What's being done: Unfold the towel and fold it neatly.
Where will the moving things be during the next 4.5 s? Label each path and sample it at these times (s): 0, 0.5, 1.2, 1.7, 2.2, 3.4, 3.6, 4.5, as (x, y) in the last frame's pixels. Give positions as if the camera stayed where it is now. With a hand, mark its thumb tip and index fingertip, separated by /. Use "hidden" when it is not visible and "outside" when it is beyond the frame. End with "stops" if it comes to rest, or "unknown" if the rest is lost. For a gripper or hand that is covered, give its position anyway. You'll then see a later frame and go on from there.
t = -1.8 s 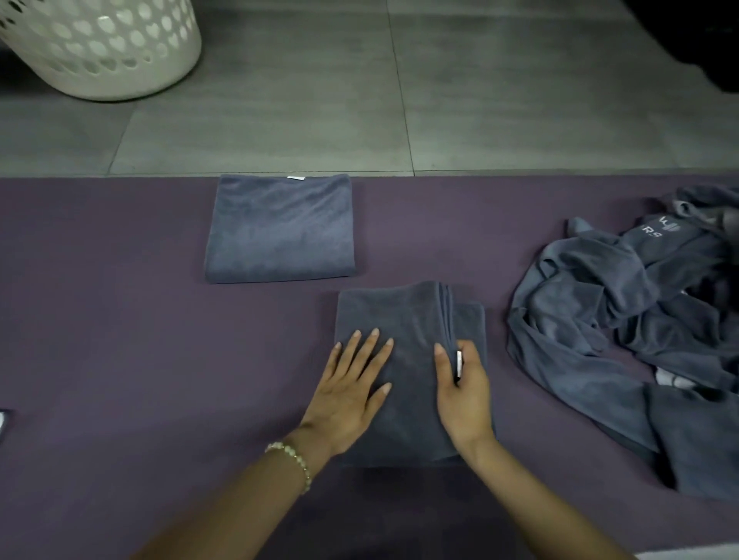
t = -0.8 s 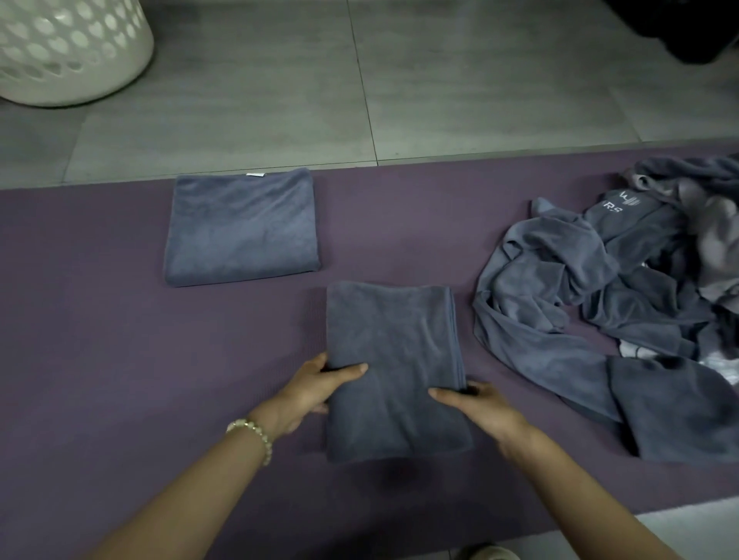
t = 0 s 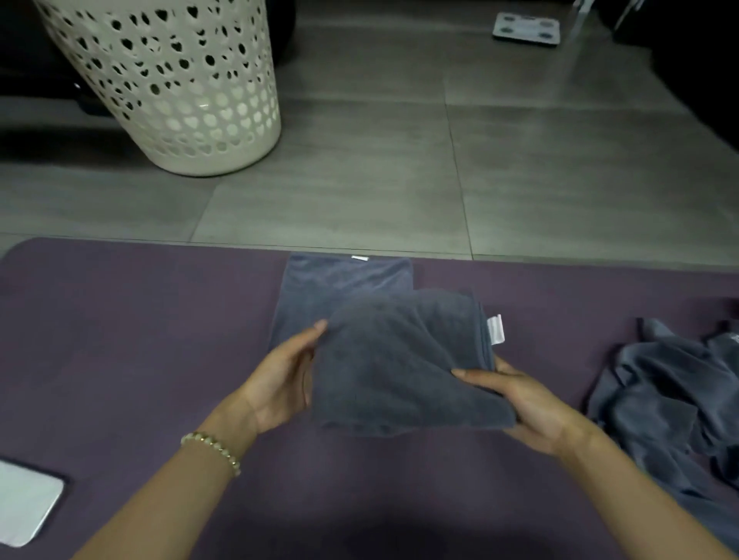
blue-gray towel: (404, 361) (383, 407) (350, 279) (345, 306) (352, 279) stops
blue-gray towel: (670, 410) (670, 410) (670, 410) (670, 410) (670, 410) outside outside hidden
left hand: (331, 326)/(360, 339) (322, 385)/(312, 372) (289, 257)/(295, 250) (278, 318)/(269, 312) (423, 350)/(399, 325) outside unknown
right hand: (449, 377)/(440, 350) (444, 393)/(450, 397) (411, 274)/(417, 261) (398, 322)/(404, 325) (561, 374)/(565, 339) outside unknown

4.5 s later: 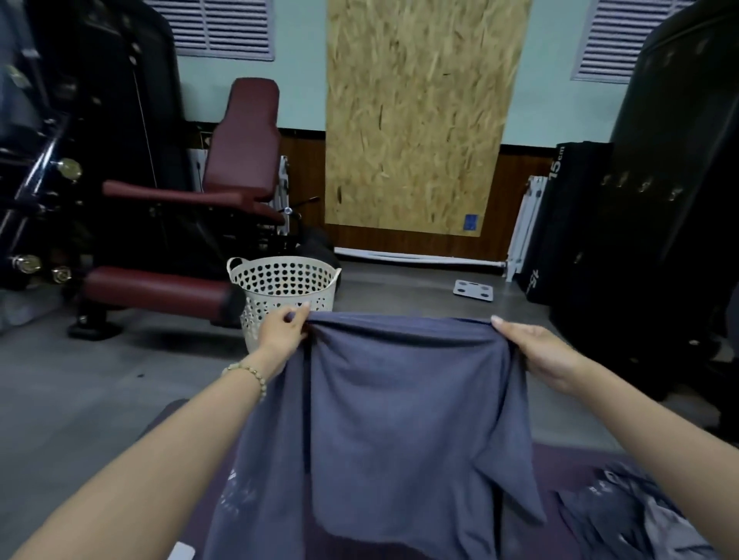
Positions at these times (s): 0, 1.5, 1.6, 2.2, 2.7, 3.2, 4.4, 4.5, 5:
blue-gray towel: (393, 427) (374, 525) (369, 531) (377, 514) (485, 511) (449, 528) (436, 523) (436, 523) (455, 526)
left hand: (306, 301)/(302, 319) (422, 475)/(417, 483) (430, 481)/(419, 479) (456, 481)/(446, 491) (524, 411)/(525, 422) (524, 550)/(515, 526) outside outside outside
right hand: (485, 317)/(474, 330) (476, 536)/(478, 540) (477, 536)/(473, 543) (464, 528)/(458, 527) (557, 518)/(548, 518) outside outside outside outside

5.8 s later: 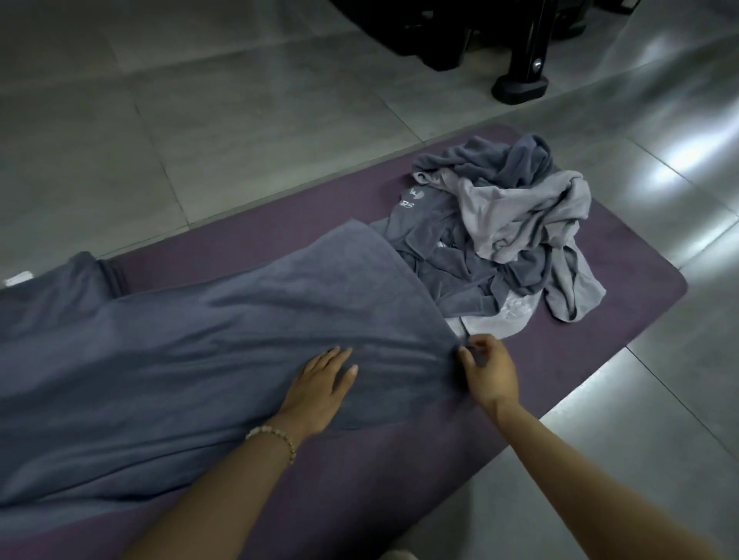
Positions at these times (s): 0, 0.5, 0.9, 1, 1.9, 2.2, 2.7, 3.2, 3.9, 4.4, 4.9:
blue-gray towel: (225, 369) (200, 367) (161, 379) (148, 389) outside (9, 494) (44, 498) (74, 473) (282, 357) (289, 356) (229, 390)
left hand: (354, 366)/(350, 342) outside outside outside outside outside outside outside (285, 318)/(301, 340) (322, 336)/(335, 337) (149, 316)/(149, 360)
right hand: (461, 349)/(465, 347) (160, 382)/(162, 363) outside outside outside outside outside (36, 493)/(19, 489) (379, 364)/(376, 350) (447, 369)/(454, 378) (271, 400)/(262, 366)

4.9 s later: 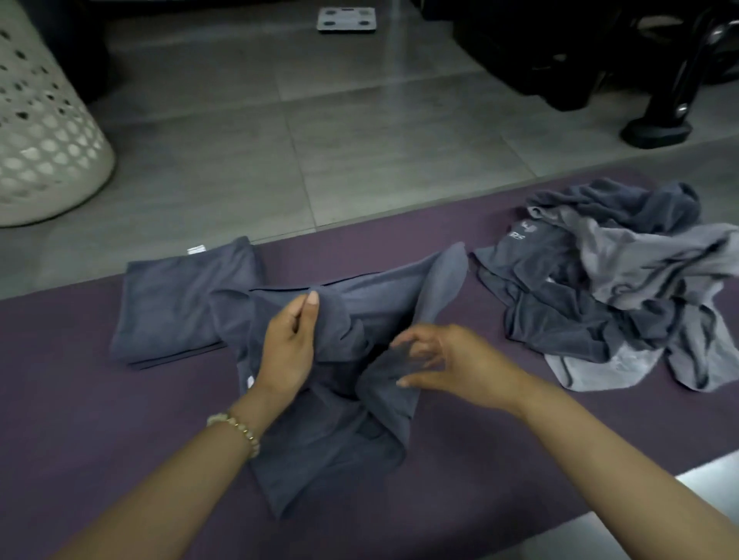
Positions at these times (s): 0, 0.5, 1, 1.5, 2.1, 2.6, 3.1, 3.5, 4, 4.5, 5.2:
blue-gray towel: (346, 369) (285, 383) (275, 386) (282, 381) (313, 374) (306, 374) (296, 375) (265, 375) (265, 398) (283, 385) (235, 334)
left hand: (313, 292)/(309, 326) (264, 329)/(294, 338) (259, 340)/(261, 381) (187, 326)/(213, 332) (238, 337)/(253, 362) (232, 339)/(239, 351) (255, 369)/(251, 375) (228, 319)/(234, 328) (273, 373)/(281, 350) (288, 358)/(300, 357) (164, 256)/(184, 266)
right hand: (395, 383)/(389, 353) (282, 333)/(280, 341) (280, 325)/(272, 338) (340, 371)/(338, 371) (394, 365)/(400, 348) (379, 357)/(382, 335) (316, 349)/(311, 338) (300, 298)/(296, 302) (284, 355)/(284, 355) (317, 295)/(315, 302) (343, 208)/(353, 191)

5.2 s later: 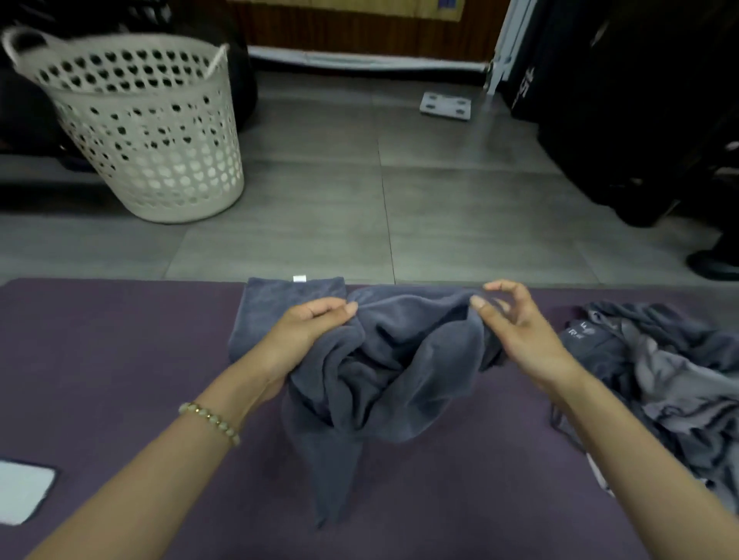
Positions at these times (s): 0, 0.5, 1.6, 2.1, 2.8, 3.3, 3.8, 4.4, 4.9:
blue-gray towel: (381, 369) (305, 536) hidden outside outside outside (415, 373) (363, 472) (364, 455)
left hand: (356, 306)/(362, 314) (339, 162)/(378, 180) unknown
right hand: (475, 298)/(482, 287) (474, 180)/(510, 220) unknown

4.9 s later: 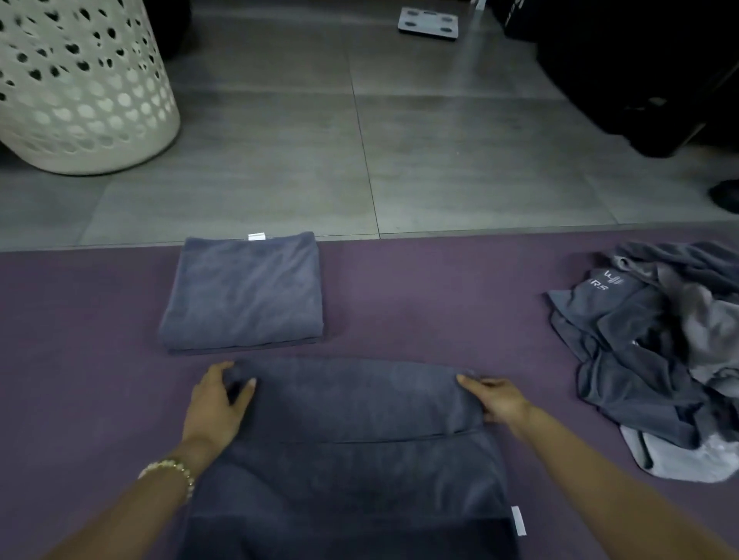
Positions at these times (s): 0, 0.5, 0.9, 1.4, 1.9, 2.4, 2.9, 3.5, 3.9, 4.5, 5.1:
blue-gray towel: (352, 456) (350, 457) (350, 468) (350, 451) (353, 434) (351, 439) (348, 441) (345, 437) (347, 435) (343, 436) (355, 437)
left hand: (250, 387)/(234, 370) (232, 379)/(226, 354) (266, 481)/(251, 445) (233, 382)/(239, 369) (231, 392)/(227, 401) (232, 446)/(229, 453) (224, 371)/(233, 376) (225, 399)/(215, 395) (233, 389)/(230, 402) (243, 409)/(209, 401) (284, 396)/(261, 372)
right hand: (456, 377)/(459, 387) (467, 360)/(471, 354) (446, 464)/(457, 436) (467, 381)/(471, 358) (465, 389)/(467, 392) (478, 422)/(474, 427) (461, 370)/(465, 384) (462, 395)/(478, 398) (458, 391)/(471, 391) (430, 402)/(448, 368) (420, 409)/(415, 392)

